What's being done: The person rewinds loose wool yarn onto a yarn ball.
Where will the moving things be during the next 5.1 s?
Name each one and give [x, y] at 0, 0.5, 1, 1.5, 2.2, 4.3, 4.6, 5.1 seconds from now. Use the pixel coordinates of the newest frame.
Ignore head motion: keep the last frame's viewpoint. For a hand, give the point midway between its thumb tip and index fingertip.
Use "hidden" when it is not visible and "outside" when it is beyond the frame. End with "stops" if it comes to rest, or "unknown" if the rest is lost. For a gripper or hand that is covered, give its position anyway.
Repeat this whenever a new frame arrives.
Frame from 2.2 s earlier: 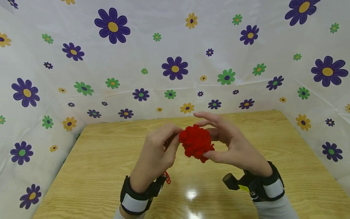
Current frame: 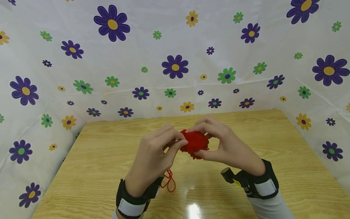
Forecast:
red yarn ball: [194, 144] [194, 156] [197, 161] [199, 164] [209, 150] [208, 121] [202, 126] [196, 143]
loose red yarn strand: [170, 180] [170, 178] [169, 176] [170, 175] [176, 178] [177, 182] stops
left hand: [180, 141] [180, 143] [178, 143] [179, 141] [186, 139] [190, 143] [188, 145] [183, 144]
right hand: [185, 141] [186, 151] [191, 153] [196, 154] [205, 138] [204, 119] [197, 125] [188, 140]

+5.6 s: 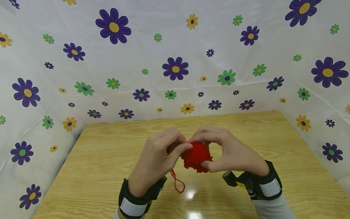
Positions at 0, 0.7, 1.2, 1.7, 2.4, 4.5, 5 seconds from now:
red yarn ball: [196, 156] [197, 163] [205, 161] [207, 154] [209, 139] [211, 122] [205, 132]
left hand: [182, 145] [181, 145] [181, 143] [182, 143] [189, 144] unknown
right hand: [188, 152] [193, 154] [202, 150] [207, 140] [209, 130] [205, 121] [197, 129]

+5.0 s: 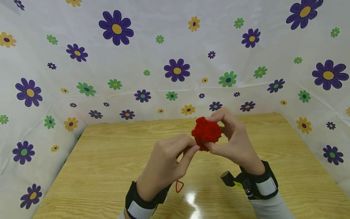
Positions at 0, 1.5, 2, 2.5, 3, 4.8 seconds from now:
red yarn ball: [206, 133] [206, 160] [209, 166] [212, 163] [219, 160] [207, 123]
loose red yarn strand: [179, 186] [178, 178] [179, 175] [176, 156] [187, 172] [196, 140]
left hand: [192, 147] [185, 144] [184, 144] [190, 145] [191, 145] [188, 142]
right hand: [199, 130] [198, 152] [201, 157] [204, 151] [211, 143] [203, 122]

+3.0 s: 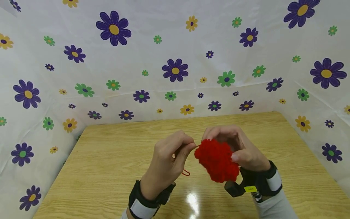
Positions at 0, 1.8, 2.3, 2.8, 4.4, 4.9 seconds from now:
red yarn ball: [217, 160] [205, 123] [196, 142] [199, 145] [199, 133] [209, 126]
loose red yarn strand: [185, 172] [194, 140] [165, 149] hidden [169, 153] [188, 156]
left hand: [189, 145] [187, 142] [178, 136] unknown
right hand: [209, 143] [201, 121] [187, 132] [186, 137] [187, 127] [203, 119]

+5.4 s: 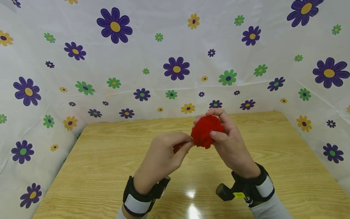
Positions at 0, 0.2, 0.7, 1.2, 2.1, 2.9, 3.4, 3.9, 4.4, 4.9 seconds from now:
red yarn ball: [207, 131] [204, 135] [194, 144] [191, 142] [201, 127] [201, 125] [205, 125] [206, 129] [199, 135] [198, 140]
loose red yarn strand: [178, 149] [174, 146] [168, 141] [169, 142] [181, 156] [181, 150] [184, 150] [181, 146] [175, 143] [169, 140]
right hand: [199, 122] [194, 127] [182, 136] [179, 135] [192, 122] [194, 118] [201, 118] [200, 118] [192, 126] [189, 132]

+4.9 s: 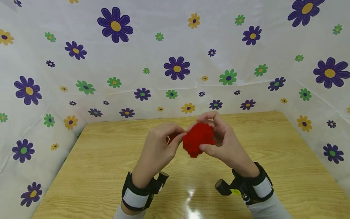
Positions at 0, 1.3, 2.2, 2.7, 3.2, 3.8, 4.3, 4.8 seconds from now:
red yarn ball: [199, 139] [194, 138] [211, 117] [210, 116] [199, 132] [195, 149] [204, 154] [211, 143]
loose red yarn strand: [169, 139] [171, 143] [188, 153] [189, 150] [173, 141] [168, 138] [179, 147] [168, 142]
left hand: [180, 134] [180, 136] [195, 148] [196, 146] [181, 136] [176, 134] [177, 137] [173, 137]
right hand: [189, 132] [184, 135] [204, 113] [207, 110] [195, 122] [188, 140] [193, 148] [199, 139]

